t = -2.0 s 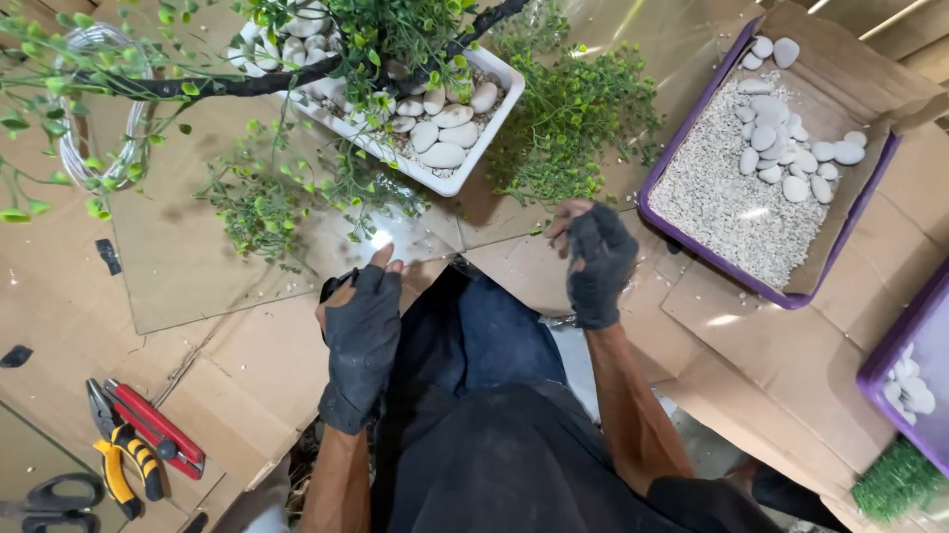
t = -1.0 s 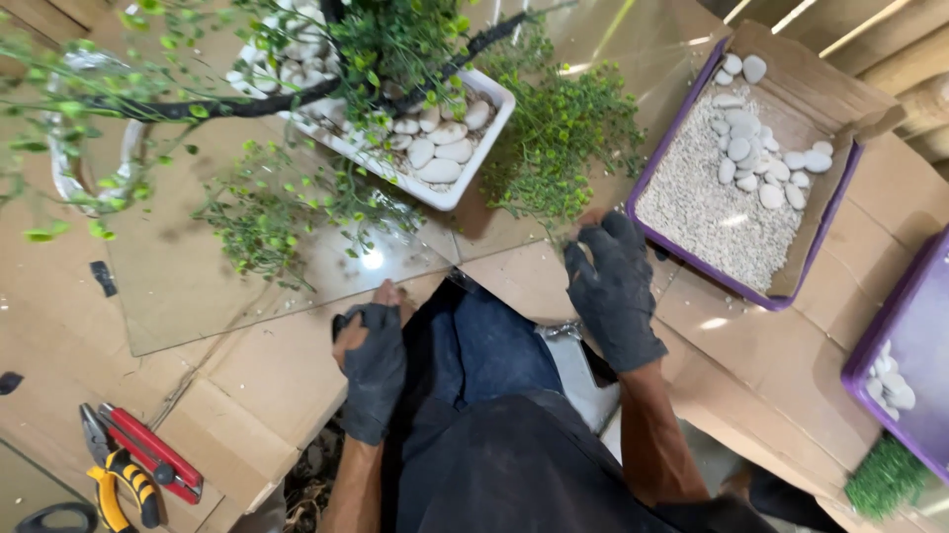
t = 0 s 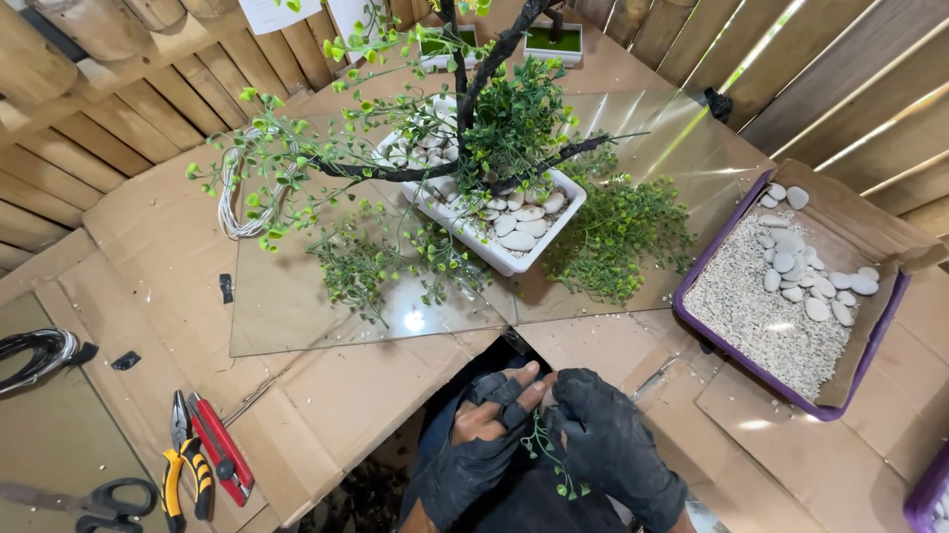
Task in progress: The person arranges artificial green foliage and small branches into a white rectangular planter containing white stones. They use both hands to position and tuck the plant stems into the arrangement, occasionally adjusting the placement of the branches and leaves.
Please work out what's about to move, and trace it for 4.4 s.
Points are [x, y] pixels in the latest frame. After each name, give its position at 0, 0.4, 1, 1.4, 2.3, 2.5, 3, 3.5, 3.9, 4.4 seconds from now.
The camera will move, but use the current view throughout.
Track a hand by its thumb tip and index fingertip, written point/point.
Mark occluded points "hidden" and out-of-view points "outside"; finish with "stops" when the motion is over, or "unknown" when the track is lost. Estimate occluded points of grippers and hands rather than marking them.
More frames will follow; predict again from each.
small green artificial leaf sprig: [550, 456] [550, 417] [505, 348] [500, 353] [512, 346] [492, 315] [391, 112] [387, 89] stops
left hand: [535, 415]/[539, 383] [515, 415]/[519, 398] [540, 370]/[551, 368] [540, 374]/[552, 365] [546, 362]/[532, 352] [555, 318]/[544, 308] [445, 164]/[426, 165] [396, 142]/[420, 114] [373, 152]/[422, 118] [376, 151]/[413, 115]
right hand: [559, 405]/[554, 402] [566, 389]/[553, 381] [567, 381]/[575, 362] [566, 384]/[574, 373] [582, 345]/[585, 339] [582, 312]/[583, 305] [573, 274]/[587, 259] [607, 281]/[604, 271] stops

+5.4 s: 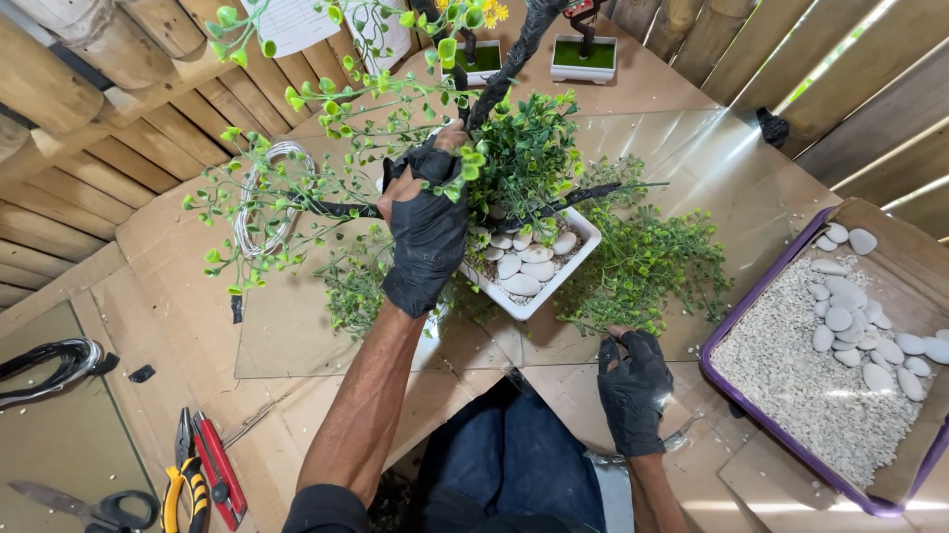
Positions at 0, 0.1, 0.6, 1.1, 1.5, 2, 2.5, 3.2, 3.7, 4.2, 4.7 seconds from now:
small green artificial leaf sprig: [452, 167] [511, 185] [442, 185] [451, 190] [456, 191] [475, 172] [483, 190] [492, 201] [475, 192] [506, 215] [479, 231]
left hand: [382, 200]/[440, 135] [459, 160]/[446, 134] [435, 148]/[448, 133] [448, 145]/[455, 129] [445, 147]/[462, 131] [388, 190]/[440, 134] [451, 156]/[447, 141] [457, 158]/[450, 141] [448, 150]/[447, 140] [460, 184]/[436, 155] [446, 155]/[451, 145]

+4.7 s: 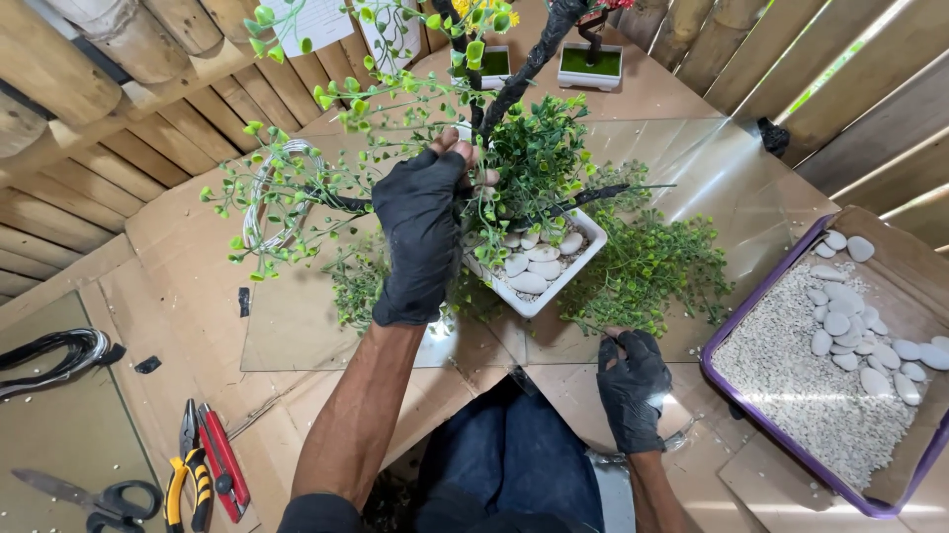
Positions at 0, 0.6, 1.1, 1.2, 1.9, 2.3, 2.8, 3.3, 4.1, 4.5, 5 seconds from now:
small green artificial leaf sprig: [491, 222] [489, 219] [533, 185] [492, 162] [535, 188] [438, 149] [457, 153] [433, 176] [464, 185] [447, 185] [441, 186]
left hand: [462, 148]/[466, 138] [456, 158]/[460, 137] [464, 157]/[462, 140] [446, 169]/[461, 145] [398, 209]/[452, 140] [394, 210]/[455, 144] [469, 157]/[460, 142] [391, 199]/[446, 142] [468, 149]/[473, 134] [433, 180]/[463, 143] [495, 166]/[472, 135]
right hand: [613, 337]/[607, 330] [611, 338]/[606, 331] [611, 336]/[605, 331] [611, 336]/[605, 330] [613, 337]/[604, 330] [612, 338]/[605, 331] [610, 340]/[603, 333] [611, 339]/[604, 332] [609, 340]/[604, 330] [596, 323]/[599, 311] [509, 138]/[512, 114]

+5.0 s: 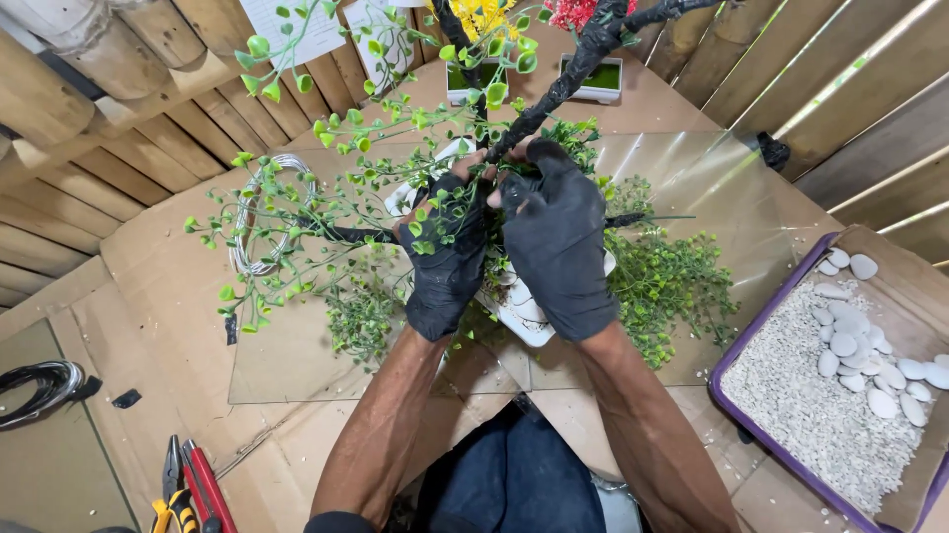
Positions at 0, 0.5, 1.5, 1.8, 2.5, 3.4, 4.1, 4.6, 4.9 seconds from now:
small green artificial leaf sprig: [440, 216] [480, 234] [450, 204] [499, 243] [509, 252] [498, 256] [520, 231] [505, 249] [489, 252]
left hand: [495, 190]/[470, 158] [487, 188]/[468, 159] [475, 182]/[459, 147] [471, 190]/[458, 151] [461, 234]/[460, 202] [461, 204]/[454, 171] [380, 208]/[468, 178] [392, 223]/[448, 186] [444, 250]/[438, 209]
right hand: [516, 173]/[520, 147] [506, 157]/[496, 146] [510, 168]/[494, 165] [533, 205]/[535, 161] [574, 272]/[565, 241] [510, 305]/[523, 277] [530, 277]/[533, 266] [553, 305]/[532, 295] [581, 337]/[548, 334]

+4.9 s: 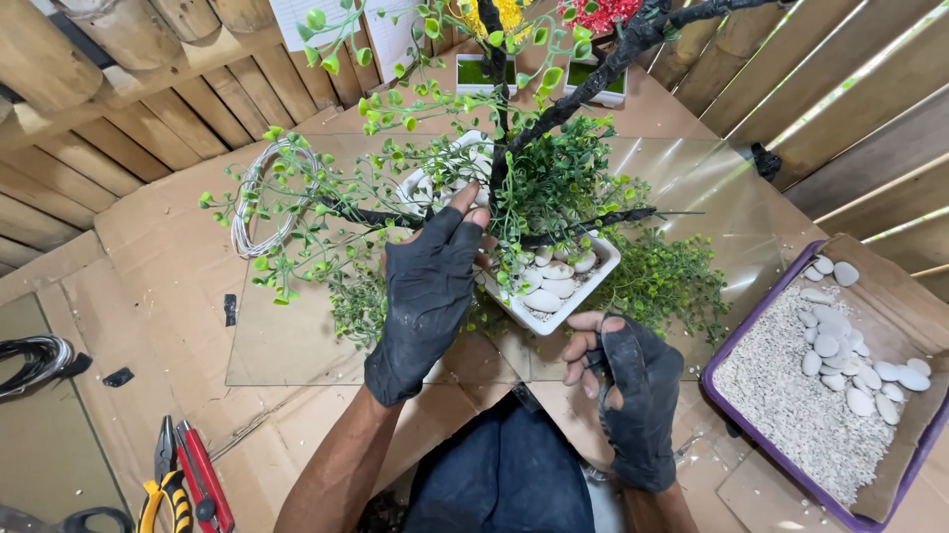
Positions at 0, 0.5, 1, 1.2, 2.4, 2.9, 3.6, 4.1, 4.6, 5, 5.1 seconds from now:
left hand: [475, 234]/[469, 195] [465, 248]/[468, 211] [435, 315]/[419, 277] [402, 375]/[386, 345] [397, 388]/[392, 380] [399, 386]/[392, 376] [385, 401]/[386, 381] [383, 400]/[384, 381] [370, 402]/[383, 382] [364, 400]/[384, 380] [354, 403]/[382, 380]
right hand: [610, 323]/[574, 320] [660, 374]/[637, 388] [671, 387]/[646, 400] [673, 393]/[644, 405] [679, 374]/[658, 418] [684, 372]/[657, 414] [685, 383]/[662, 421] [653, 360]/[642, 368] [576, 268]/[596, 257] [596, 243]/[615, 234] [598, 241]/[616, 232]

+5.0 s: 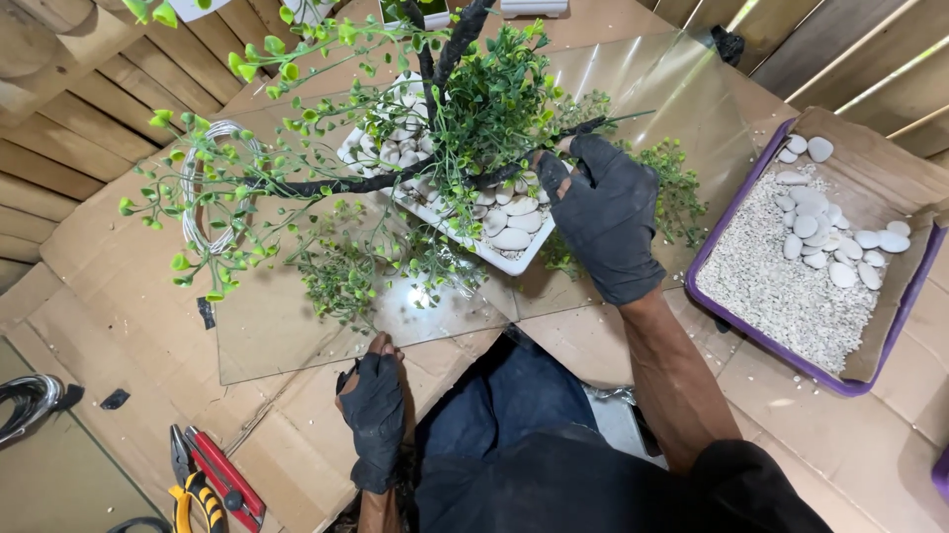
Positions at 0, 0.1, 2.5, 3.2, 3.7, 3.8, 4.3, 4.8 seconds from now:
left hand: [361, 367]/[378, 344] [353, 371]/[377, 345] [346, 391]/[380, 372] [395, 380]/[383, 366] [392, 372]/[379, 355] [393, 366]/[383, 349] [391, 366]/[381, 347] [377, 376]/[379, 351]
right hand: [544, 158]/[564, 145] [545, 154]/[563, 141] [545, 158]/[523, 116] [539, 151]/[538, 152] [651, 251]/[652, 236] [655, 263]/[652, 247] [628, 242]/[628, 233] [597, 214]/[599, 223]

